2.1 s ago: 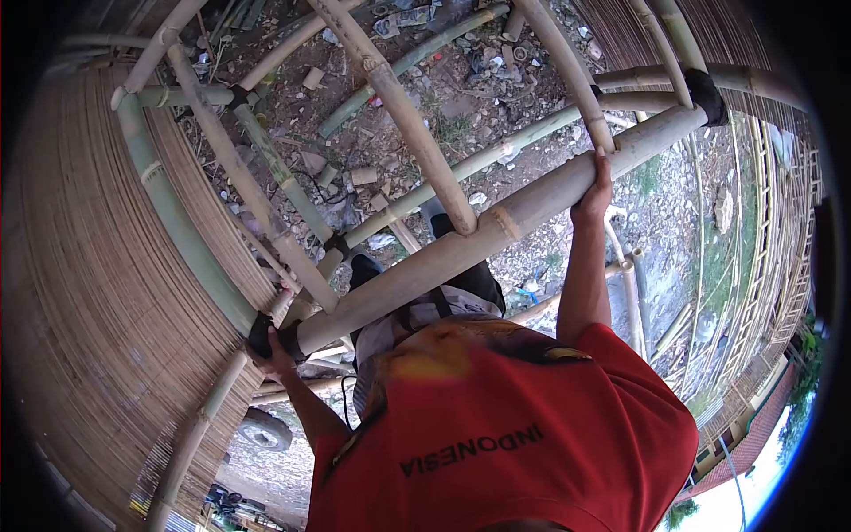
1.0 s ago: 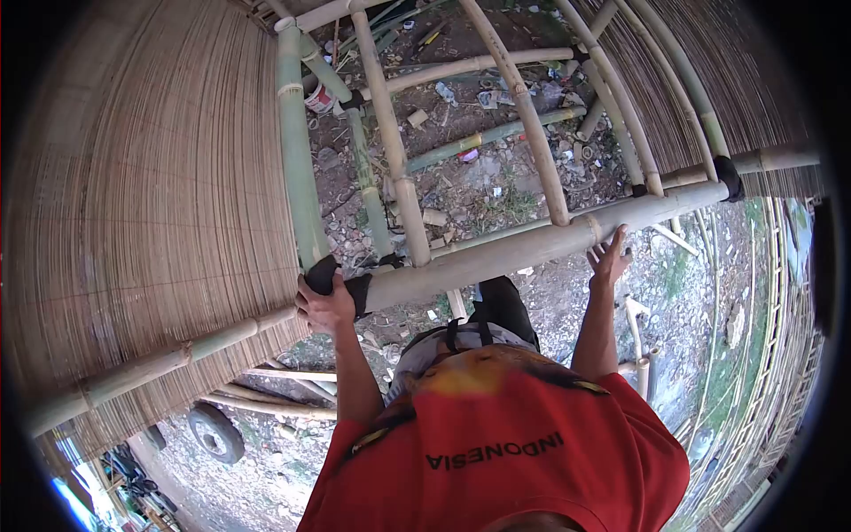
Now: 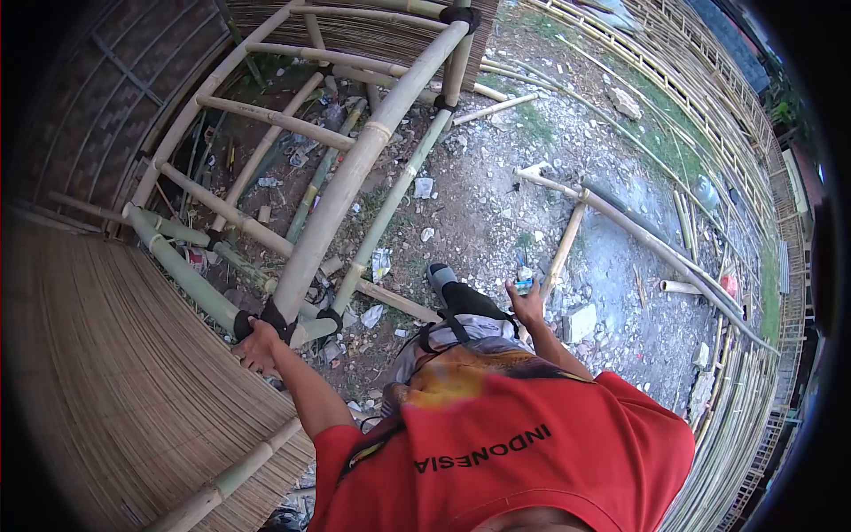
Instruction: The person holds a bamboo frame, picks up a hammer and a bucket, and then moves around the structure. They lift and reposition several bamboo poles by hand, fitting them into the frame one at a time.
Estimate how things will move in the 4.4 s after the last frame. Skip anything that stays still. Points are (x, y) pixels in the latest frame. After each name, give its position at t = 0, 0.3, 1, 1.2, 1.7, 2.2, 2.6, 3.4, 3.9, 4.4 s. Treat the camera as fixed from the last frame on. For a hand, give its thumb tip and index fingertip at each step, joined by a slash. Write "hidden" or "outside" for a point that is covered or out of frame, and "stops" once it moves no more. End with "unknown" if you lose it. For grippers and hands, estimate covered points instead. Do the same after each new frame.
left hand: (250, 319)/(237, 353) (251, 319)/(239, 352) (258, 311)/(244, 354) (274, 323)/(262, 365) (518, 415)/(505, 445) (553, 465)/(555, 473) (558, 470)/(567, 474) (593, 420)/(585, 444) (587, 415)/(581, 437) (577, 396)/(568, 423)
right hand: (507, 284)/(535, 280) (520, 295)/(550, 287) (551, 430)/(559, 430) (589, 404)/(600, 398) (656, 317)/(659, 316) (652, 326)/(658, 314) (643, 320)/(642, 300) (658, 306)/(658, 297) (654, 297)/(655, 288) (650, 302)/(652, 299)

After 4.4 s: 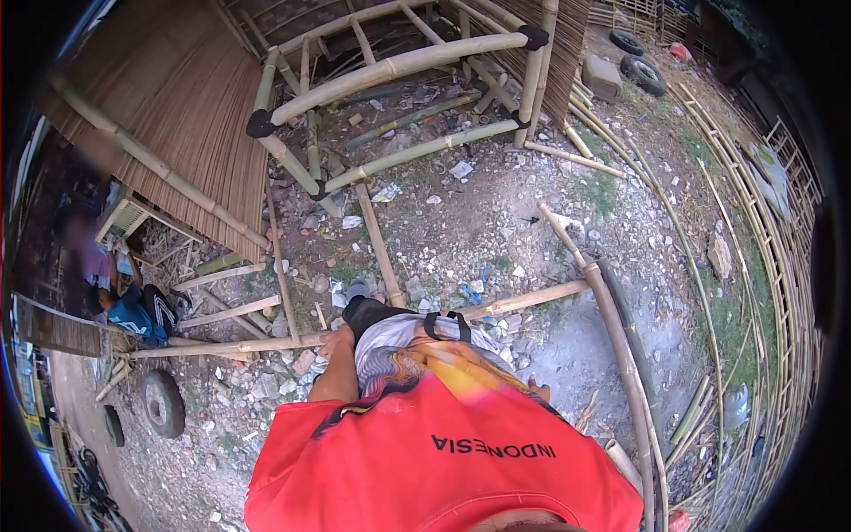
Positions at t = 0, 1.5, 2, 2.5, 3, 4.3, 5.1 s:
left hand: (344, 324)/(320, 342) (304, 411)/(293, 423) (287, 420)/(280, 429) (281, 411)/(281, 418) (311, 433)/(305, 441) (315, 424)/(310, 429) (320, 435)/(311, 438)
right hand: (531, 375)/(545, 385) (499, 340)/(521, 340) (446, 448)/(477, 450) (462, 411)/(488, 405) (499, 412)/(518, 411) (483, 424)/(507, 423) (477, 423)/(502, 420)

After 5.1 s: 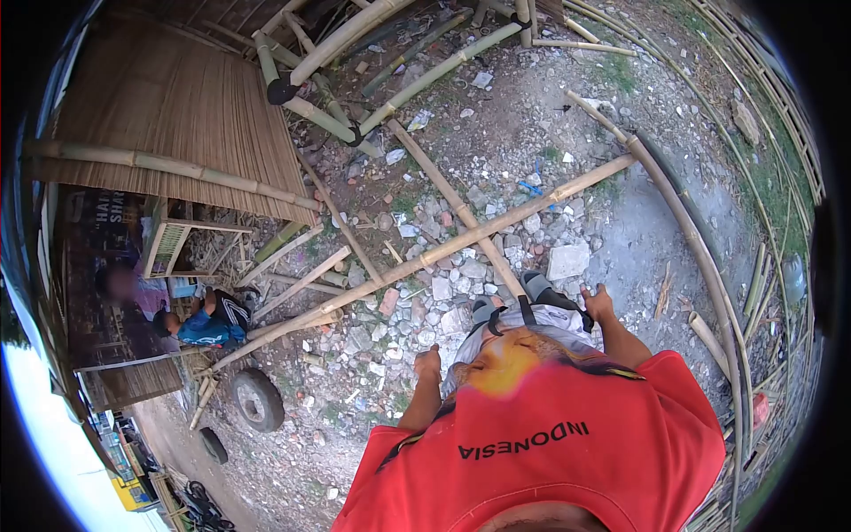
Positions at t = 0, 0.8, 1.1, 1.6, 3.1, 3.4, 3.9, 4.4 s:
left hand: (439, 345)/(429, 354) (436, 339)/(432, 353) (442, 346)/(430, 351) (443, 347)/(433, 354) (450, 346)/(443, 352) stops

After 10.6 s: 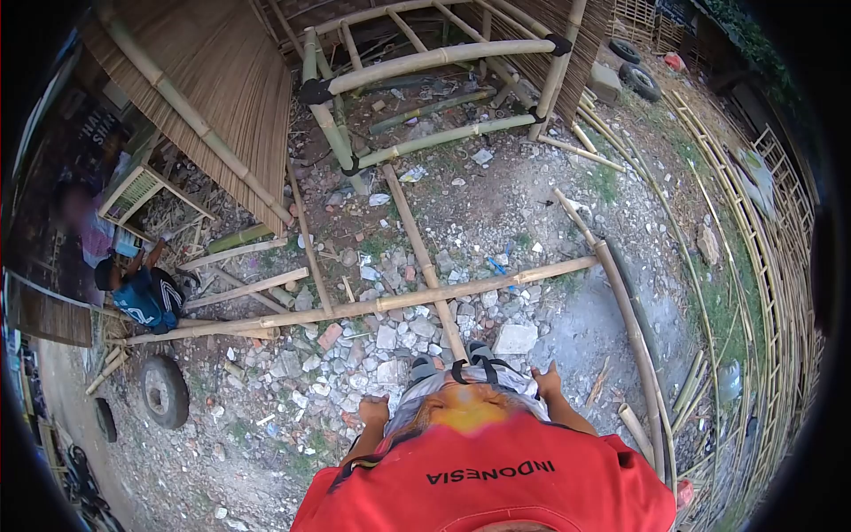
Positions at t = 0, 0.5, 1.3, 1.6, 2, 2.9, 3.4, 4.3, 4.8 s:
left hand: (388, 394)/(382, 402) (391, 376)/(382, 381) (377, 376)/(380, 379) (379, 375)/(382, 382) stops

